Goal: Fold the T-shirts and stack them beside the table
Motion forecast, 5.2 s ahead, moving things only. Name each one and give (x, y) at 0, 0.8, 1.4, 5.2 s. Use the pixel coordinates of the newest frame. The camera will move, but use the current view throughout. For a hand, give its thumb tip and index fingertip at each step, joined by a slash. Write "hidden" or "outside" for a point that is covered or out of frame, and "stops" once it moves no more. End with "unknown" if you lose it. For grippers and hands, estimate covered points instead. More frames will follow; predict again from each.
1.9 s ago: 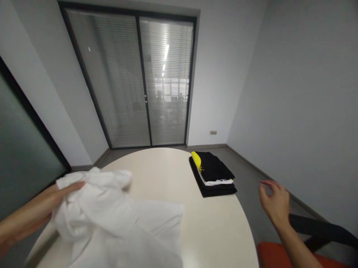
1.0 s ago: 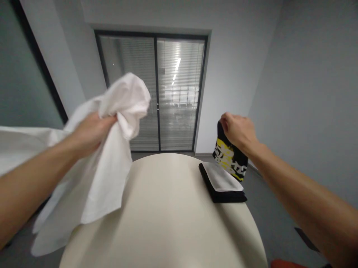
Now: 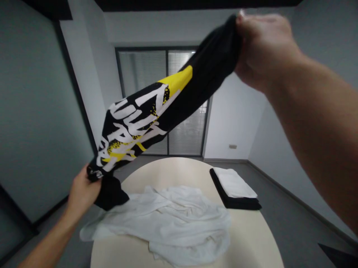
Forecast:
black T-shirt with yellow and white print: (154, 112) (175, 216) stops
white T-shirt: (234, 183) (230, 181) (229, 182) (192, 179)
left hand: (103, 174)/(102, 164) (143, 233)/(144, 214) (140, 228)/(137, 212) unknown
right hand: (234, 20)/(223, 39) (236, 185)/(237, 188) (214, 196)/(210, 197) unknown

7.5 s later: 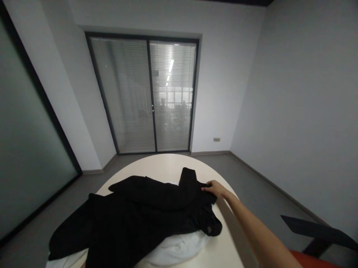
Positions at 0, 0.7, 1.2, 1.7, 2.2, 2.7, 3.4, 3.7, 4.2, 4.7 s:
white T-shirt: (173, 251) (173, 251) (173, 251) (153, 217) (120, 227) (121, 212) (123, 203) (121, 202) (96, 222) (96, 222)
black T-shirt with yellow and white print: (141, 237) (141, 237) (141, 237) (140, 210) (147, 183) (138, 182) (133, 174) stops
black T-shirt with pale Nike logo: (199, 221) (199, 221) (199, 221) (76, 222) hidden hidden hidden hidden (103, 206) (103, 206)
black T-shirt with pink lettering: (145, 212) (135, 213) (153, 213) (147, 195) (140, 179) (132, 175) (124, 170) (123, 169) (122, 174) (122, 174)
right hand: (202, 190)/(205, 188) (209, 222)/(203, 209) (196, 252)/(178, 220) (183, 208)/(179, 188) (161, 189)/(166, 171) (149, 190)/(151, 174) (146, 177)/(146, 165) (149, 177)/(148, 162) (184, 182)/(185, 174) (185, 194)/(187, 182)

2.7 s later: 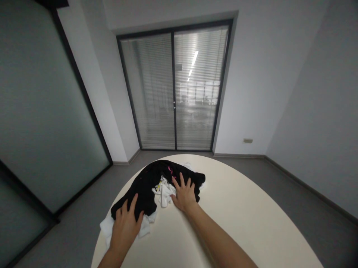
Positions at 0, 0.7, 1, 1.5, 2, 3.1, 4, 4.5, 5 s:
white T-shirt: (143, 225) (144, 206) (143, 207) (120, 235) stops
black T-shirt with yellow and white print: (160, 186) (155, 174) (154, 174) (160, 182) stops
black T-shirt with pink lettering: (154, 177) (146, 170) (145, 169) (144, 174) (144, 174) (144, 174) (144, 171) (147, 172) (149, 184)
left hand: (139, 209)/(136, 194) (138, 202)/(123, 189) (135, 202)/(124, 190) (177, 201)/(174, 187) (194, 203)/(192, 190) (194, 201)/(190, 188) (148, 175)/(139, 170) (146, 170)/(146, 164) (172, 178)/(165, 164)
right hand: (171, 196)/(173, 177) (168, 179)/(168, 166) (170, 180)/(170, 163) (212, 194)/(213, 183) (214, 209)/(215, 193) stops

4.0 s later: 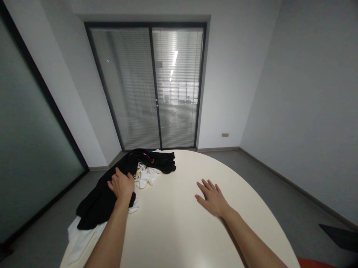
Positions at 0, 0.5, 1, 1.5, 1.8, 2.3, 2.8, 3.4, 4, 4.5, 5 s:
black T-shirt with pink lettering: (123, 170) (127, 169) (128, 182) (138, 184) (175, 189) (196, 191) (192, 197) (195, 201) (191, 213) (188, 214) (176, 206)
left hand: (128, 173)/(117, 168) (125, 167)/(124, 161) (155, 172)/(147, 159) (166, 178)/(171, 165) (193, 213)/(201, 198) (142, 173)/(133, 170) (136, 178)/(129, 177) (195, 207)/(190, 180) (196, 192)/(191, 179) (184, 181)/(185, 179) (152, 166)/(152, 169)
right hand: (197, 196)/(198, 183) (197, 196)/(198, 183) (196, 196)/(198, 183) (197, 195)/(199, 180) (194, 204)/(191, 187) (221, 183)/(228, 167) (205, 199)/(200, 185) (208, 192)/(199, 188) (207, 182)/(204, 179) (207, 185)/(205, 174) (199, 189)/(197, 189)

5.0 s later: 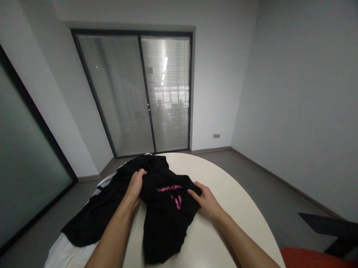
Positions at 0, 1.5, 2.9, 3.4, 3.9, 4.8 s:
black T-shirt with pink lettering: (168, 208) (176, 204) (177, 192) (172, 189) (175, 191) (173, 188)
left hand: (143, 171)/(143, 174) (154, 168)/(153, 167) (165, 191)/(166, 189) (144, 176)/(143, 171) unknown
right hand: (189, 190)/(188, 190) (210, 180)/(214, 182) (201, 187)/(198, 186) (213, 182)/(218, 169) (191, 203)/(191, 181) (196, 194)/(195, 179)

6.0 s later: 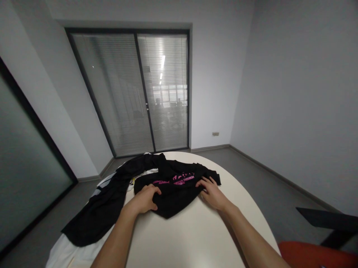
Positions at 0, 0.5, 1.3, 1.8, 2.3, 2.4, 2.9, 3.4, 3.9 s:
black T-shirt with pink lettering: (176, 186) (176, 180) (179, 181) (179, 182) (180, 187) (181, 192) (182, 226) stops
left hand: (154, 208)/(160, 196) (145, 178)/(145, 178) (141, 175)/(143, 171) (138, 174)/(137, 173) (141, 172)/(141, 175) (141, 191)/(140, 197) (140, 257)/outside outside/(156, 251) (160, 235)/(164, 229)
right hand: (203, 192)/(196, 187) (208, 182)/(210, 174) (222, 171)/(224, 168) (229, 171)/(231, 168) (225, 168)/(222, 175) (225, 176)/(225, 188) (249, 260)/outside outside/(220, 255) (216, 238)/(213, 235)

